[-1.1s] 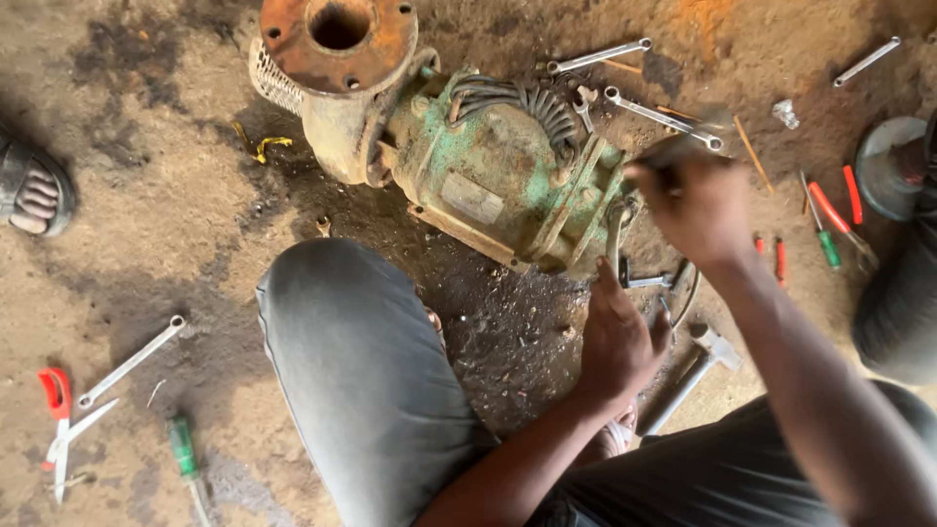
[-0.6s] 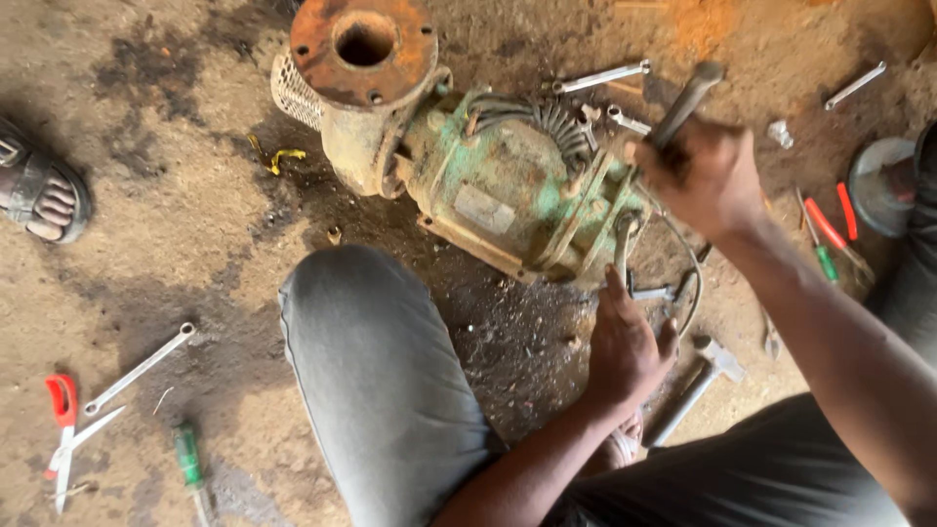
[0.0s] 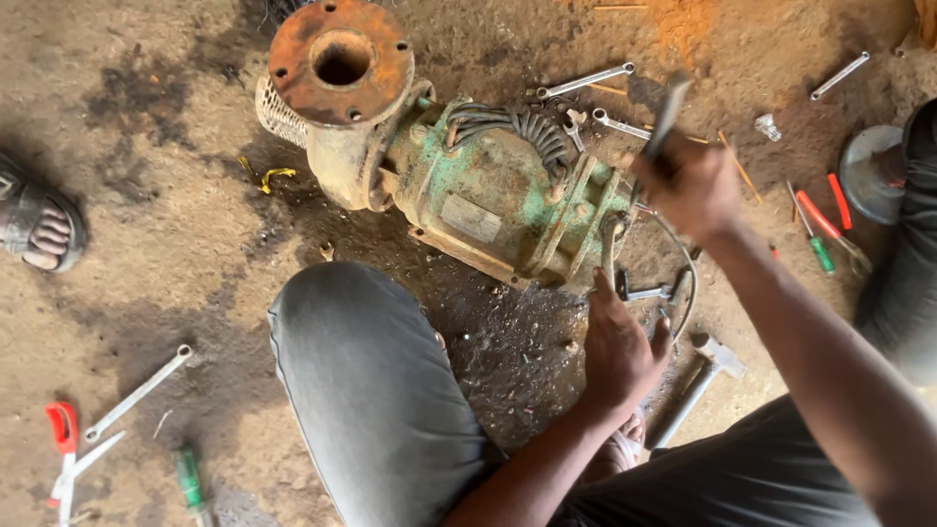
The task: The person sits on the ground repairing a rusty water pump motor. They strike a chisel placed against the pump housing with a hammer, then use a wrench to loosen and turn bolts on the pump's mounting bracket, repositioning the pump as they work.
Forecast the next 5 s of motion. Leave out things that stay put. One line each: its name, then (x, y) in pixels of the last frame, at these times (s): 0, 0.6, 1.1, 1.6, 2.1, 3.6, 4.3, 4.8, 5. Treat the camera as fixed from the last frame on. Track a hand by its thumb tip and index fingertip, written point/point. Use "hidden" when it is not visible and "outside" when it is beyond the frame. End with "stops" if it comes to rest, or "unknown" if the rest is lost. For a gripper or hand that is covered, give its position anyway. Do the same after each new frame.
dark steel chisel bar: (660, 129) (663, 110) (651, 106) (626, 128) (612, 154) (598, 158) (594, 157) (639, 166) (638, 167)
left hand: (664, 319)/(596, 266) (664, 318)/(593, 269) (665, 317)/(592, 266) (660, 317)/(586, 269) (657, 315)/(583, 269) (647, 312)/(577, 267) stops
right hand: (634, 159)/(646, 166) (623, 154)/(637, 160) (619, 150)/(638, 150) (611, 156)/(629, 161) (604, 170)/(627, 176) (581, 177)/(602, 179) (589, 184)/(606, 186) (619, 178)/(616, 178) (621, 189)/(624, 189)

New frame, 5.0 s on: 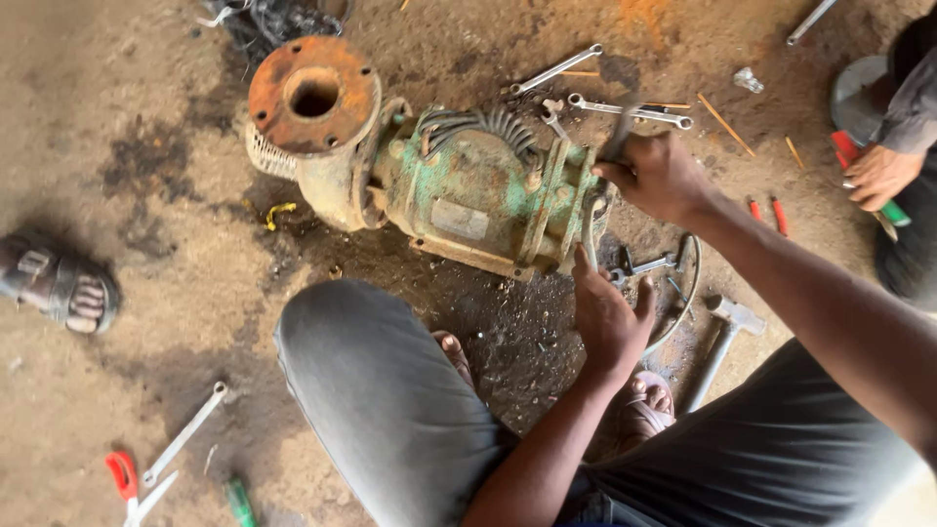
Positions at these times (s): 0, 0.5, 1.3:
dark steel chisel bar: (615, 142) (620, 139) (698, 163)
left hand: (647, 280)/(575, 248) (643, 276)/(573, 245) (627, 274)/(568, 246)
right hand: (601, 166)/(606, 166) (605, 156)/(604, 156) (629, 171)/(637, 173)

